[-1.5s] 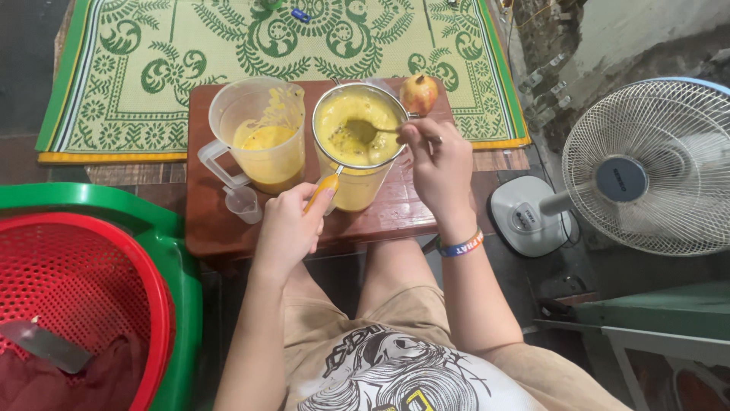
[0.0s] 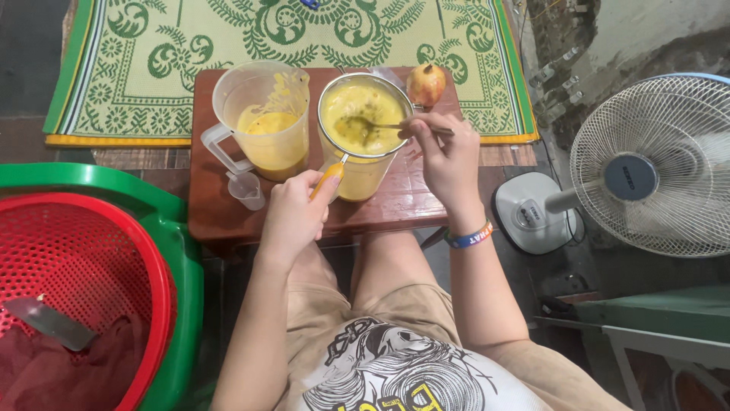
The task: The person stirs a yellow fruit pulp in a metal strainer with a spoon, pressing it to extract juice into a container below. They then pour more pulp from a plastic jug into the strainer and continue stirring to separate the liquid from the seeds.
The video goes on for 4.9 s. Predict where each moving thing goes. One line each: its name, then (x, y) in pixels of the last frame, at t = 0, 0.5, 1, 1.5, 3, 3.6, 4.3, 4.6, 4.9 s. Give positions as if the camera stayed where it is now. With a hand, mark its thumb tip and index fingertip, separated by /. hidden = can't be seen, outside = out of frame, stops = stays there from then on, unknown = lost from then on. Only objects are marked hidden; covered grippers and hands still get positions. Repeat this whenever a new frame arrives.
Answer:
metal spoon: (396, 127) (394, 125) (404, 127) (420, 109) (412, 133) (414, 131) (412, 131) (408, 130) (403, 130)
right hand: (412, 119)/(401, 128) (408, 124)/(404, 127) (421, 123)/(412, 127) (428, 115)/(427, 116) (428, 118)/(412, 131) (432, 116)/(413, 126) (430, 115)/(414, 126) (425, 118)/(412, 128) (413, 119)/(401, 130)

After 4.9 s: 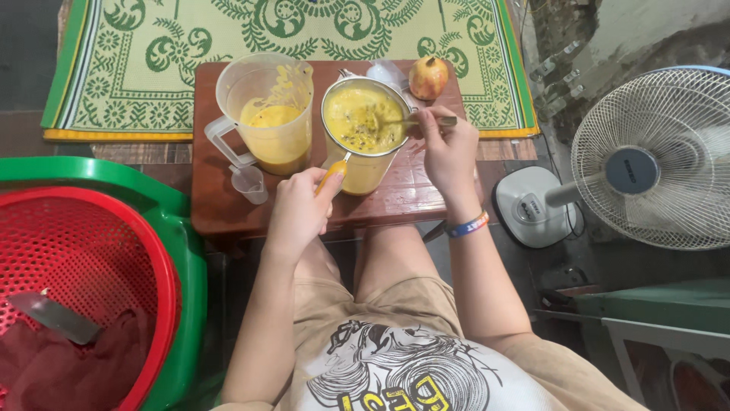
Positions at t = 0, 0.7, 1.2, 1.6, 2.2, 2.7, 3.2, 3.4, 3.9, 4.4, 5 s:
metal spoon: (408, 121) (403, 121) (403, 121) (405, 120) (412, 115) (419, 120) (408, 109) (396, 112) (378, 126) (382, 128) (371, 136)
right hand: (418, 110)/(405, 121) (415, 110)/(402, 121) (417, 108)/(404, 118) (422, 105)/(406, 117) (427, 106)/(411, 116) (433, 104)/(415, 117) (428, 109)/(414, 108) (411, 118)/(403, 118) (387, 138)/(383, 132) (386, 133)/(386, 135) (380, 130)/(380, 132)

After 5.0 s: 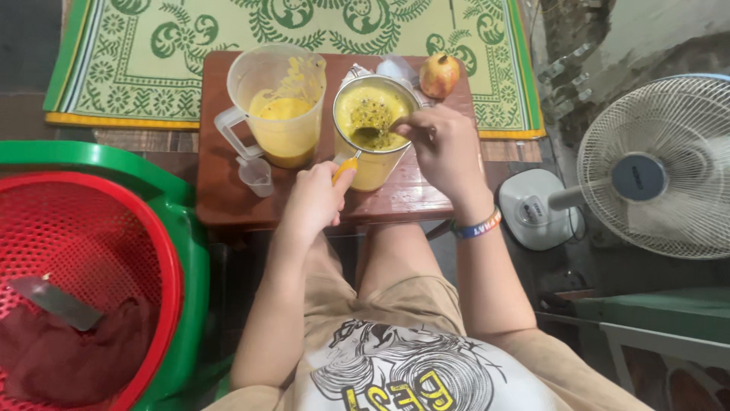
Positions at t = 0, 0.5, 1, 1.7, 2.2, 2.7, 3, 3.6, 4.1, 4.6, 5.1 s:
metal spoon: (386, 132) (382, 127) (384, 131) (383, 126) (397, 119) (393, 131) (419, 89) (422, 99) (429, 108) (409, 119) (430, 113)
right hand: (395, 127)/(395, 129) (390, 118)/(389, 119) (388, 131)/(392, 137) (389, 125)/(393, 129) (400, 126)/(404, 129) (399, 134)/(402, 141) (436, 88)/(433, 89) (445, 85)/(431, 90) (442, 101)/(439, 113) (424, 96)/(412, 113) (456, 94)/(436, 108)

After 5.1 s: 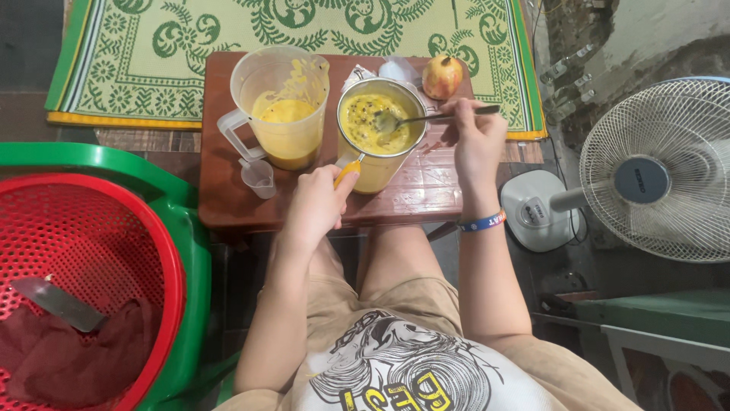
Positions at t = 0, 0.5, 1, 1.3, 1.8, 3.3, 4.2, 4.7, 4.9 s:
metal strainer with orange handle: (381, 121) (383, 122) (383, 117) (388, 106) (387, 112) (385, 110) (385, 112) stops
metal spoon: (433, 116) (438, 117) (436, 128) (449, 113) (432, 108) (422, 124) (418, 112) (422, 119) (424, 120)
right hand: (460, 98)/(440, 111) (461, 101)/(449, 113) (449, 109)/(432, 127) (474, 101)/(457, 114) (446, 107)/(434, 109) (446, 114)/(430, 124) (429, 125)/(419, 113) (435, 121)/(428, 121) (437, 117)/(428, 118)

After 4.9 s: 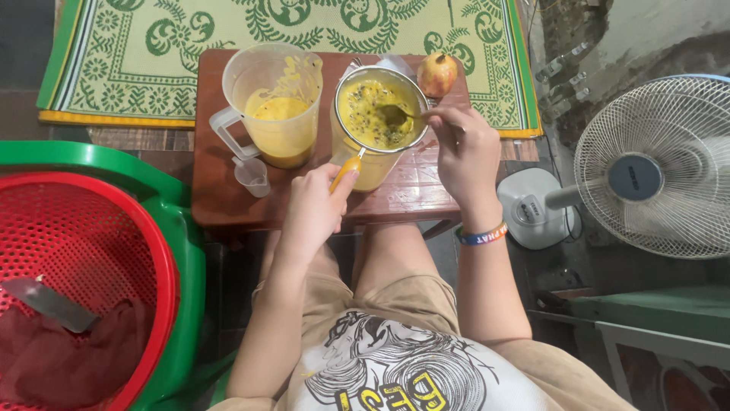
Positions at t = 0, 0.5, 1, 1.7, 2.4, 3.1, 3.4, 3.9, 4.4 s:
metal spoon: (417, 118) (419, 118) (418, 119) (414, 114) (403, 98) (420, 92) (428, 101) (422, 110) (416, 120)
right hand: (431, 114)/(422, 115) (436, 112)/(423, 115) (434, 117)/(427, 119) (427, 113)/(419, 115) (427, 104)/(414, 102) (445, 87)/(435, 88) (445, 106)/(434, 109) (441, 102)/(422, 110) (437, 108)/(417, 114)

